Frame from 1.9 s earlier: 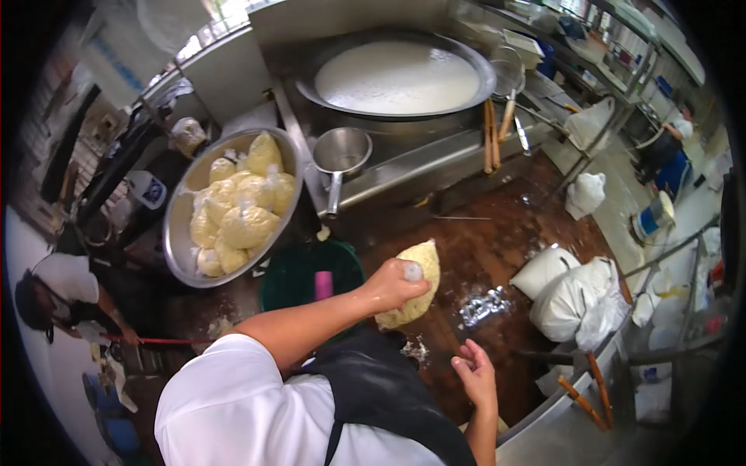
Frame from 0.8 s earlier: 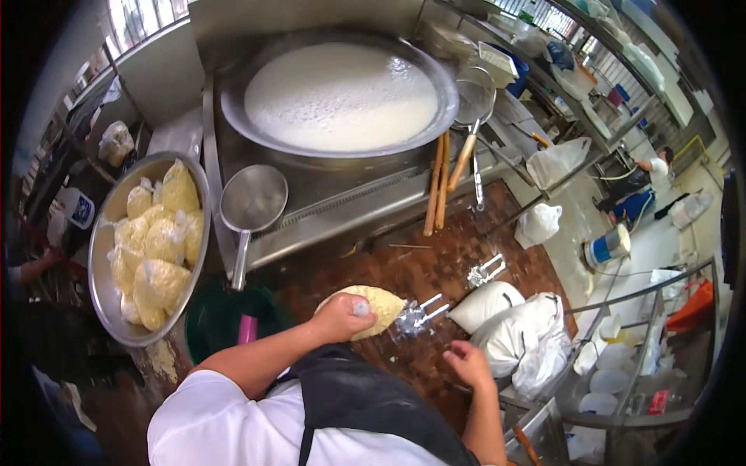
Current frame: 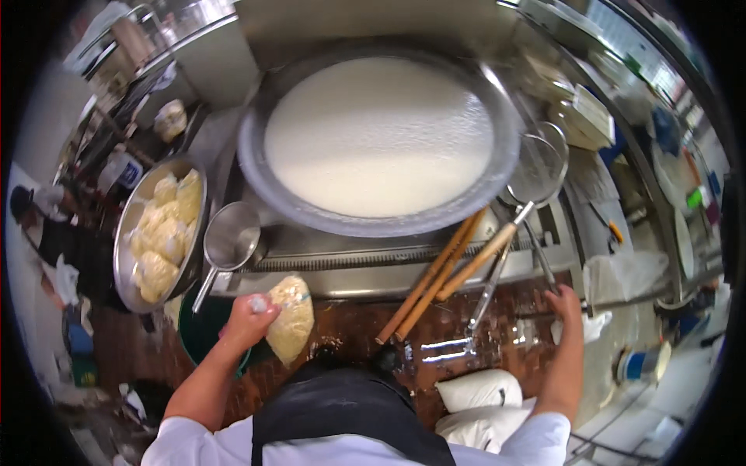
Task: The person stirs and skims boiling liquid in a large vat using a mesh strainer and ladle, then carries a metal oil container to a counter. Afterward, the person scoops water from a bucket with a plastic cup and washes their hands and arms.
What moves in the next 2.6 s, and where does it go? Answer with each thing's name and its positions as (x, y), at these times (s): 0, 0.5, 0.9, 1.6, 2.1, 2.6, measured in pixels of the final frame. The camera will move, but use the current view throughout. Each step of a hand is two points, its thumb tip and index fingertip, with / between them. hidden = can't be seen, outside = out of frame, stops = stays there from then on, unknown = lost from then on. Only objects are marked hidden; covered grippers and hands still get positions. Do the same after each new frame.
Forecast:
clear plastic bag of yellow noodles: (288, 317) (310, 291) (308, 297) (279, 322) (354, 383) outside
long-handled metal ladle: (537, 248) (586, 264) (602, 245) (405, 191) (394, 201) (394, 201)
left hand: (277, 308)/(269, 318) (302, 287)/(292, 297) (306, 290)/(297, 299) (285, 325)/(281, 326) (338, 422)/(333, 408) outside
right hand: (547, 293)/(557, 289) (631, 326)/(639, 316) (658, 347)/(670, 335) (428, 217)/(446, 207) (345, 413)/(371, 397) outside

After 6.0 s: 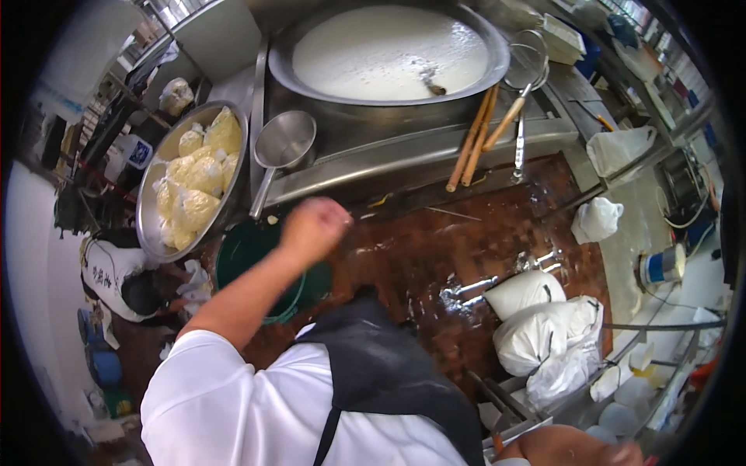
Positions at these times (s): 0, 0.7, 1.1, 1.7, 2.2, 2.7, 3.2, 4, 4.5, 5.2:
steel saucepan-style dipper: (284, 143) (285, 142) (258, 185) (258, 271) (285, 264) (273, 266) (279, 169) (294, 144) stops
left hand: (340, 220)/(337, 220) (277, 193)/(284, 193) (247, 276)/(256, 265) (275, 308)/(274, 312) (296, 298)/(295, 301) (282, 329)/(281, 324) (267, 257)/(271, 248) (278, 201)/(281, 199) (277, 146)/(294, 152) (285, 129)/(300, 132)

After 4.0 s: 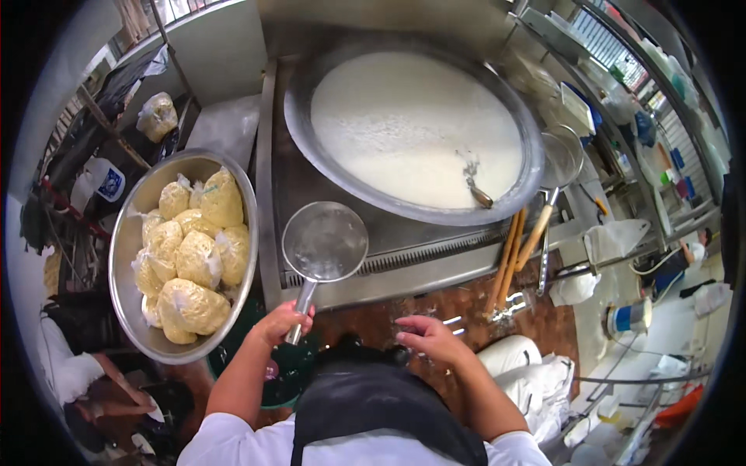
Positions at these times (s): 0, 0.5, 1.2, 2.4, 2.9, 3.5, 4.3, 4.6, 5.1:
mesh strainer with wooden handle: (558, 160) (558, 160) (558, 160) (558, 160) (558, 160) (558, 160) (563, 161) (577, 146) (543, 92)
left hand: (310, 319)/(310, 314) (299, 236)/(314, 241) (312, 221)/(329, 226) (306, 235)/(313, 235) (307, 231)/(319, 236) (318, 236)/(315, 234) (318, 305)/(318, 300) (322, 270)/(327, 271) (326, 307)/(323, 297)
right hand: (401, 337)/(399, 324) (323, 225)/(324, 232) (318, 216)/(307, 233) (325, 229)/(327, 242) (325, 227)/(323, 234) (487, 237)/(488, 239) (530, 244)/(529, 243) (550, 244)/(551, 246) (546, 177)/(545, 180)

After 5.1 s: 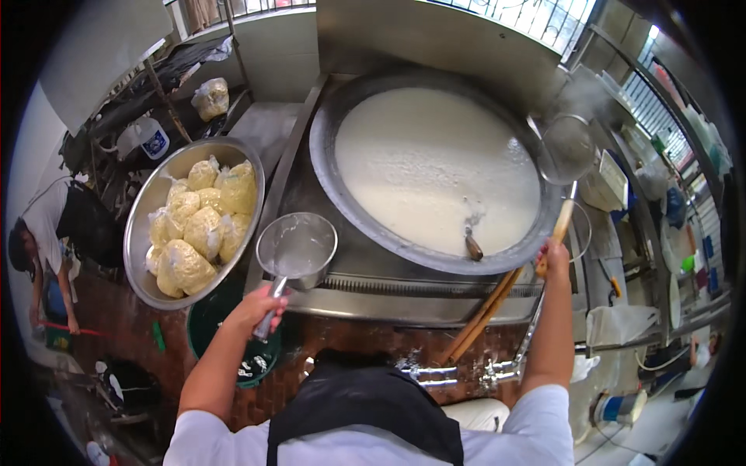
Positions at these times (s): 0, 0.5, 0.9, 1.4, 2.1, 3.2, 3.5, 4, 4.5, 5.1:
steel saucepan-style dipper: (296, 249) (257, 278) (256, 276) stops
mesh strainer with wooden handle: (567, 149) (499, 155) (414, 159) (325, 169) (301, 189) (530, 126) (500, 121) (419, 106) (370, 138) (309, 213)
left hand: (284, 303)/(287, 295) (255, 346)/(255, 331) (241, 331)/(255, 325) (249, 323)/(261, 321) (229, 312)/(252, 326) (246, 375)/(254, 385) (261, 381)/(266, 389) (265, 386)/(265, 396) (270, 374)/(269, 381) (277, 365)/(276, 371)
right hand: (547, 239)/(546, 242) (497, 225)/(499, 228) (449, 264)/(445, 261) (394, 355)/(401, 332) (405, 370)/(410, 346) (511, 197)/(511, 201) (487, 169)/(489, 170) (438, 174)/(442, 177) (431, 269)/(421, 260) (407, 364)/(410, 355)

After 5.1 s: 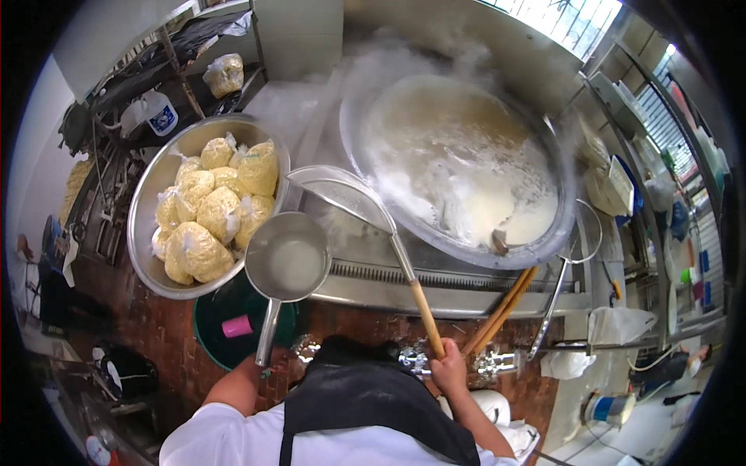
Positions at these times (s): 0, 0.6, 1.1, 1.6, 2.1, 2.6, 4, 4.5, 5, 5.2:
mesh strainer with wooden handle: (342, 198) (348, 187) (573, 161) (519, 186) (443, 176) (356, 186) (505, 185) (422, 164) (400, 112) (410, 98)
left hand: (292, 354)/(290, 360) (285, 350)/(284, 356) (284, 355)/(284, 361) (284, 359)/(284, 365) (284, 354)/(285, 360) (286, 346)/(288, 351) (280, 353)/(280, 353) (280, 352)/(280, 354) (268, 369)/(272, 372) (267, 377)/(271, 380)
right hand: (434, 355)/(437, 346) (443, 357)/(447, 350) (559, 285)/(563, 286) (528, 277)/(527, 281) (481, 338)/(477, 328) (441, 370)/(451, 350) (524, 281)/(521, 281) (471, 252)/(462, 255) (443, 153)/(434, 157) (439, 133)/(436, 136)

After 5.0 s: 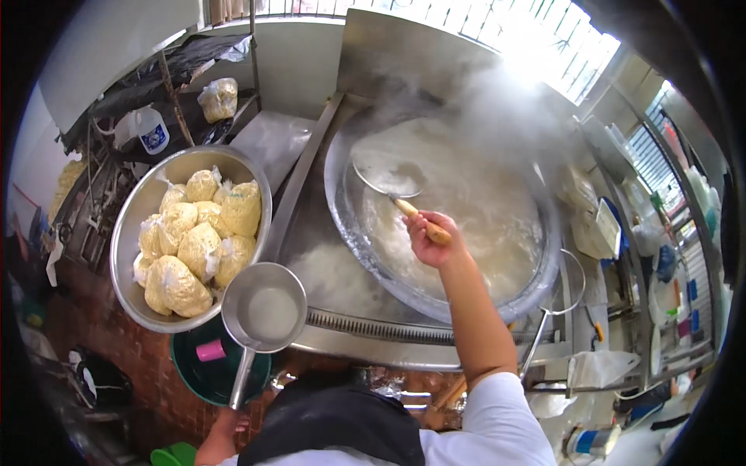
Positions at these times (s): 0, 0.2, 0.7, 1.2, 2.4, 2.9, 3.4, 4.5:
mesh strainer with wooden handle: (387, 170) (399, 154) (437, 145) (444, 138) (316, 242) (362, 223) (518, 226) (534, 249)
left hand: (243, 402)/(248, 405) (243, 409)/(246, 412) (256, 413)/(256, 414) (262, 417)/(263, 422) (261, 382)/(259, 386) (255, 387)/(252, 391) (271, 401)/(268, 405) (315, 402)/(312, 407)
right hand: (427, 215)/(418, 219) (425, 192)/(422, 195) (438, 183)/(437, 185) (450, 214)/(452, 215) (410, 411)/(416, 390) (418, 411)/(425, 392) (481, 395)/(482, 382) (544, 340)/(543, 341)

